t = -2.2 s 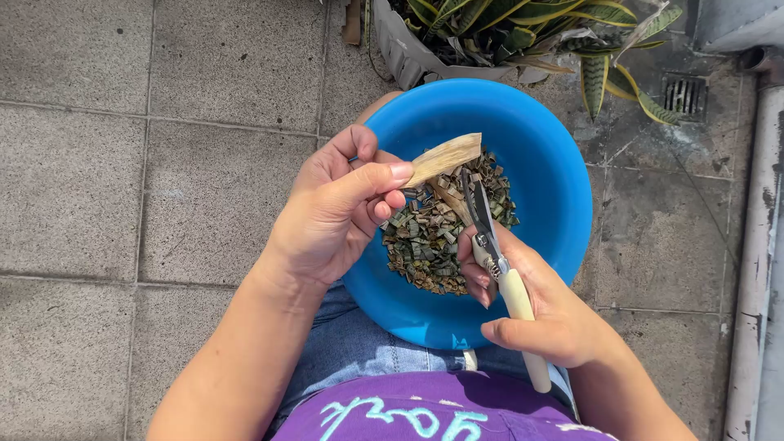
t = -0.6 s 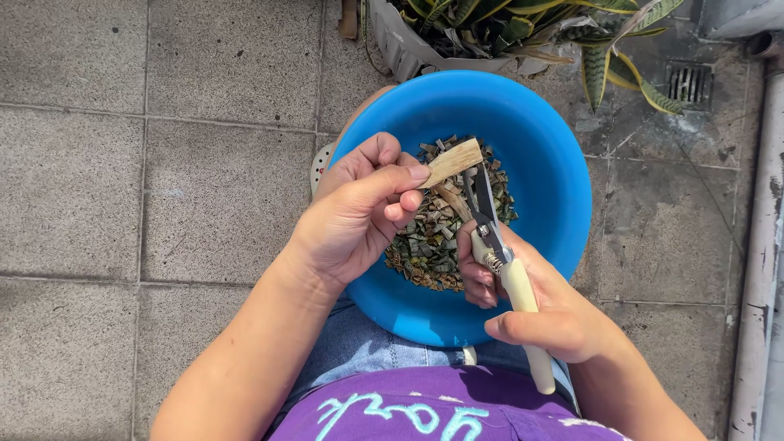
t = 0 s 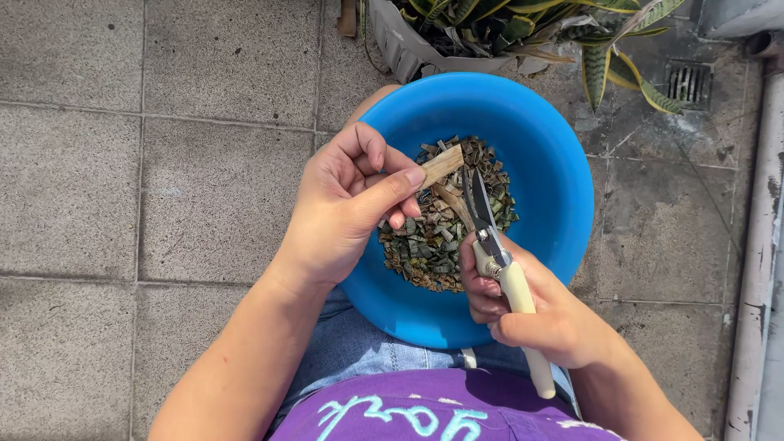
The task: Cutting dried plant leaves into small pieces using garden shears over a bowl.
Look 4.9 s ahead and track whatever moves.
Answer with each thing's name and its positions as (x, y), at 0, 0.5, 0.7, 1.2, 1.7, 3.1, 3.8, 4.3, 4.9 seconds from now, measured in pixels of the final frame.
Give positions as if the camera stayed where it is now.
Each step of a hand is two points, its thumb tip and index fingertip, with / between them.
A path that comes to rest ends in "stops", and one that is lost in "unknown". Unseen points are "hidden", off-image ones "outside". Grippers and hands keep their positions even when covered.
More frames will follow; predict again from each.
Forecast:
garden shears with cream handles: (499, 260) (497, 255) (495, 262) (498, 259) (499, 252) (505, 258) (564, 256) (606, 259) (557, 276)
wide dried tan leaf strip: (441, 165) (451, 181) (451, 179) (447, 164) (461, 187) (460, 187) hidden hidden hidden
long dried tan leaf: (457, 206) (457, 206) (457, 206) (457, 206) (457, 206) (457, 206) (469, 223) (522, 239) (489, 195)
left hand: (412, 173)/(380, 166) (429, 182)/(395, 170) (426, 180)/(392, 168) (423, 167)/(381, 165) (443, 185)/(404, 175) (435, 185)/(383, 175) (445, 229)/(445, 211) (489, 223)/(490, 217) (438, 182)/(424, 216)
right hand: (500, 329)/(479, 279) (485, 314)/(480, 277) (498, 341)/(468, 276) (502, 336)/(474, 274) (487, 312)/(482, 269) (501, 315)/(489, 273) (585, 337)/(523, 266) (617, 338)/(551, 260) (549, 356)/(511, 266)

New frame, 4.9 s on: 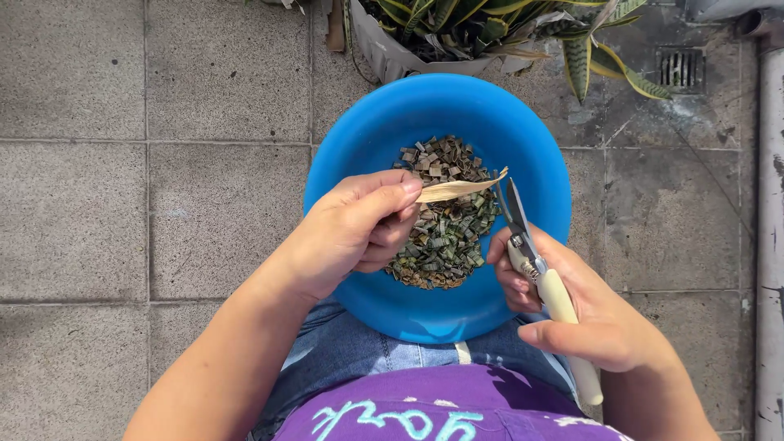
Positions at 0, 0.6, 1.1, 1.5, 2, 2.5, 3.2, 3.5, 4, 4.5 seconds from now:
garden shears with cream handles: (535, 266) (531, 257) (531, 258) (518, 253) (512, 261) (509, 266) (499, 269) (498, 278) (509, 272) (506, 276)
long dried tan leaf: (447, 190) (438, 194) (440, 189) (447, 191) (434, 187) (430, 183) (450, 201) (449, 194) (437, 186) (454, 209)
left hand: (409, 183)/(398, 216) (406, 187)/(387, 218) (409, 184)/(392, 213) (419, 189)/(401, 217) (409, 185)/(401, 217) (408, 181)/(403, 217) (440, 201)/(439, 225) (437, 196)/(435, 215) (426, 194)/(431, 211) (442, 217)/(447, 231)
right hand: (531, 344)/(492, 259) (520, 326)/(504, 271) (519, 327)/(498, 272) (498, 311)/(495, 267) (496, 323)/(492, 276) (499, 331)/(492, 283) (492, 329)/(482, 284) (498, 349)/(473, 290) (512, 341)/(483, 285) (508, 338)/(477, 279)

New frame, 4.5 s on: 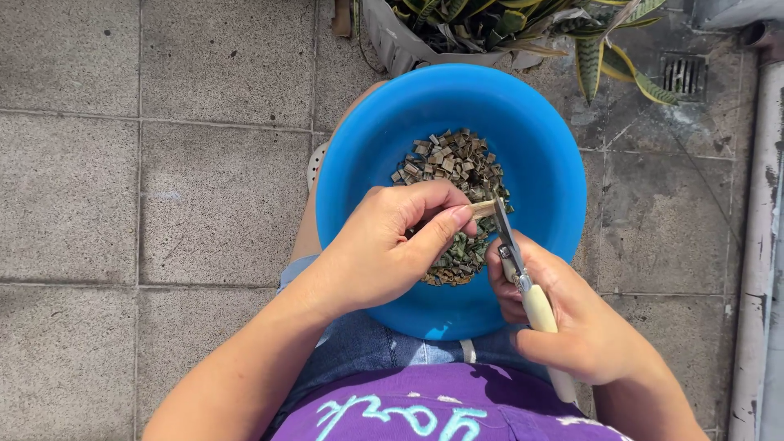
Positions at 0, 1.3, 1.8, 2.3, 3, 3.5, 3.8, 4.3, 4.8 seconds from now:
garden shears with cream handles: (521, 278) (554, 261) (529, 260) (524, 265) (507, 272) (509, 274) (523, 263) (509, 269) (510, 273)
long dried tan leaf: (481, 209) (462, 176) (478, 196) (463, 184) (472, 198) (468, 183) (459, 187) (467, 203) (465, 196)
left hand: (464, 215)/(467, 230) (427, 183)/(437, 204) (451, 204)/(460, 223) (438, 190)/(446, 209) (457, 203)/(460, 214) (457, 187)/(461, 195) (441, 188)/(464, 188) (454, 206)/(465, 166) (453, 201)/(462, 152)
right hand: (520, 341)/(491, 280) (552, 339)/(506, 263) (510, 318)/(510, 271) (503, 325)/(505, 279) (496, 327)/(492, 285) (502, 344)/(490, 289) (504, 326)/(503, 274) (496, 327)/(493, 281) (496, 325)/(491, 283)

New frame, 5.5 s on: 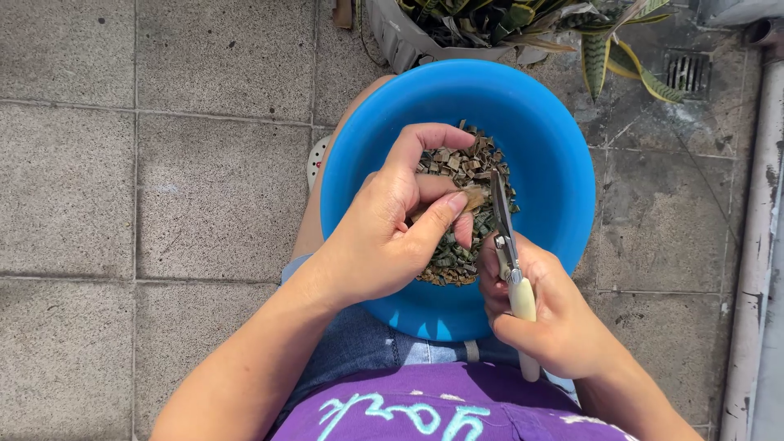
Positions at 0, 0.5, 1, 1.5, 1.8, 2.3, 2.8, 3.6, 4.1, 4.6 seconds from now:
garden shears with cream handles: (513, 272) (536, 259) (551, 265) (523, 267) (522, 260) (516, 260) (519, 264) (522, 263) (523, 267) (525, 273)
long dried tan leaf: (472, 197) (468, 204) (466, 176) (471, 173) (481, 188) (479, 185) (478, 186) (481, 175) (475, 192) (480, 206)
left hand: (459, 203)/(468, 146) (457, 211)/(465, 159) (441, 182)/(439, 195) (446, 183)/(439, 190) (460, 199)/(452, 202) (462, 194)/(455, 197) (460, 192)/(459, 194) (463, 184)/(461, 183) (451, 194)/(443, 146) (457, 210)/(450, 164)
right hand: (496, 325)/(495, 285) (519, 331)/(482, 209) (537, 341)/(497, 244) (511, 338)/(478, 255) (508, 326)/(503, 271) (499, 323)/(497, 275) (505, 331)/(500, 277) (510, 338)/(477, 251) (506, 323)/(508, 282) (513, 334)/(513, 287)

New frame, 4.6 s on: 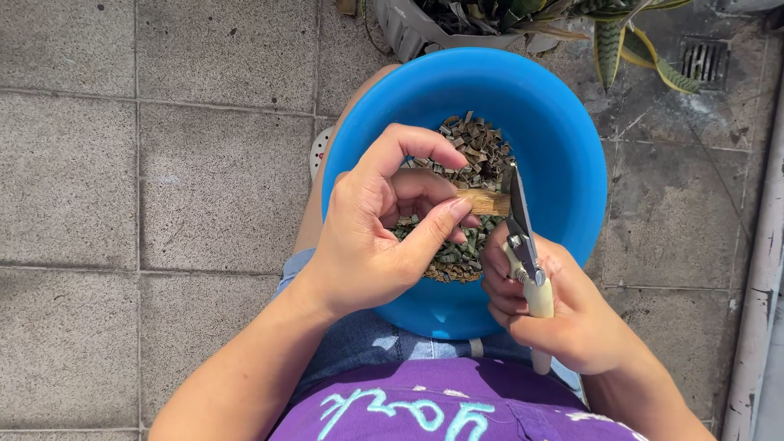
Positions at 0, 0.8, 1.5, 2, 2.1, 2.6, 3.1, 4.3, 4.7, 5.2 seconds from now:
garden shears with cream handles: (528, 269) (524, 280) (531, 266) (525, 265) (526, 273) (526, 272) (514, 261) (526, 274) (517, 278) (567, 268)
long dried tan leaf: (483, 202) (469, 172) (484, 193) (483, 177) (477, 169) (474, 172) (476, 193) (466, 196) (460, 198) hidden
left hand: (460, 206)/(453, 159) (448, 177)/(418, 161) (469, 202)/(442, 185) (466, 186)/(434, 188) (458, 173)/(421, 178) (462, 180)/(427, 189) (452, 197)/(445, 199) (438, 201)/(400, 209) (449, 215)/(408, 207) (440, 223)/(443, 197)
right hand: (515, 331)/(516, 284) (518, 353)/(487, 281) (524, 325)/(521, 279) (516, 339)/(499, 276) (521, 346)/(495, 276) (523, 344)/(499, 282) (502, 319)/(501, 278) (542, 347)/(499, 284) (528, 348)/(501, 291) (588, 344)/(510, 274)

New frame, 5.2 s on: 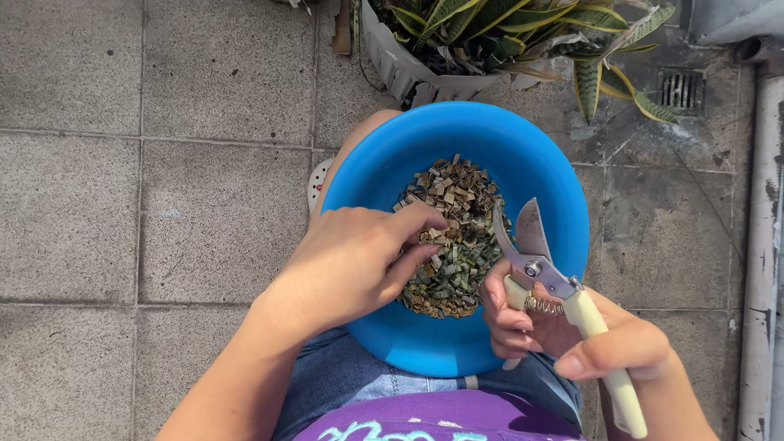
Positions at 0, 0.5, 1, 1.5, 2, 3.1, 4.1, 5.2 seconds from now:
garden shears with cream handles: (554, 296) (556, 198) (656, 141) (687, 141) (532, 155) (507, 119) (679, 279) (504, 308)
narrow dried brown leaf: (537, 74) (537, 74) (537, 74) (525, 111) (492, 68) (524, 89) (454, 120) (440, 258)
left hand: (431, 253)/(434, 228) (427, 258)/(431, 252) (483, 99)/(528, 107) (502, 105)/(506, 100) (486, 66)/(479, 66) (502, 96)/(503, 97) (390, 157)/(396, 155) (409, 261)/(404, 271)
right hand: (576, 372)/(501, 301) (589, 242)/(493, 202) (735, 166)/(583, 143) (726, 152)/(636, 128) (522, 168)/(542, 163) (510, 142)/(524, 119) (728, 287)/(624, 263) (499, 365)/(485, 317)

